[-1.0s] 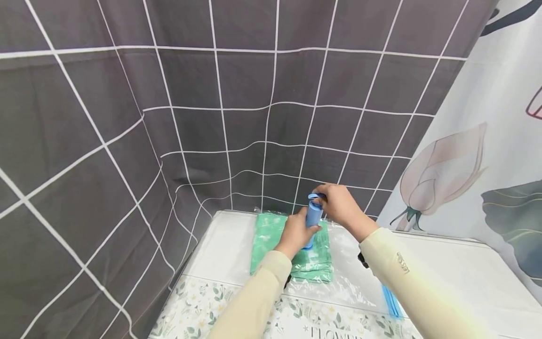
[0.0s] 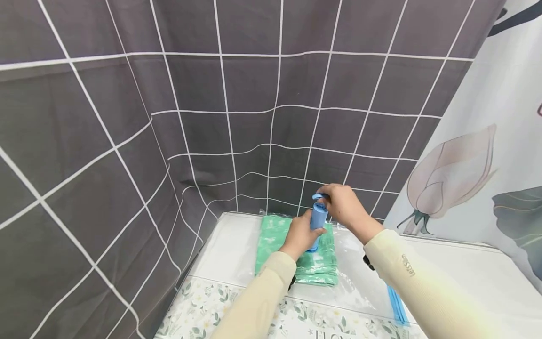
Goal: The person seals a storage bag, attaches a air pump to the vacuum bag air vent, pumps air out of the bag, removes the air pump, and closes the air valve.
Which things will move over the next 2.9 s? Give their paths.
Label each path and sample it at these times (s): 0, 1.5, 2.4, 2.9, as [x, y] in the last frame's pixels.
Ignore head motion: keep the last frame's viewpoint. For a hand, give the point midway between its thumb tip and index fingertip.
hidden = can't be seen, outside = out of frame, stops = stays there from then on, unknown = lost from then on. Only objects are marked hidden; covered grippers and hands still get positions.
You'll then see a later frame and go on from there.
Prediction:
right hand: [324, 196] [328, 165] [323, 199] unknown

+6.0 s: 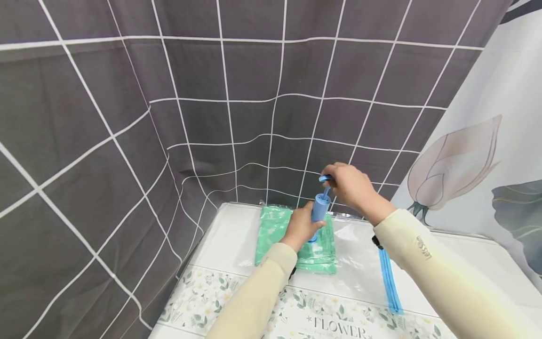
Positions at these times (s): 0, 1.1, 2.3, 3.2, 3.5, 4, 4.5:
left hand: [325, 215] [324, 215] [323, 217] [323, 215] [294, 223] [274, 241] [274, 240]
right hand: [327, 181] [323, 192] [330, 159] [319, 191] [323, 193] [321, 208] [318, 213]

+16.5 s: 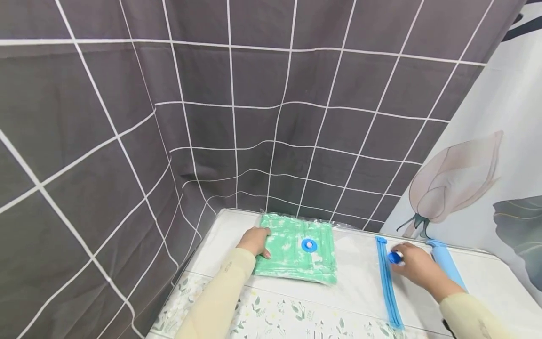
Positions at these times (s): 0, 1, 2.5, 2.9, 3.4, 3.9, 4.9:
round blue valve cap: [395, 258] [307, 245] hidden [308, 246] [307, 245] [306, 245] hidden
right hand: [390, 258] [314, 245] [312, 248] stops

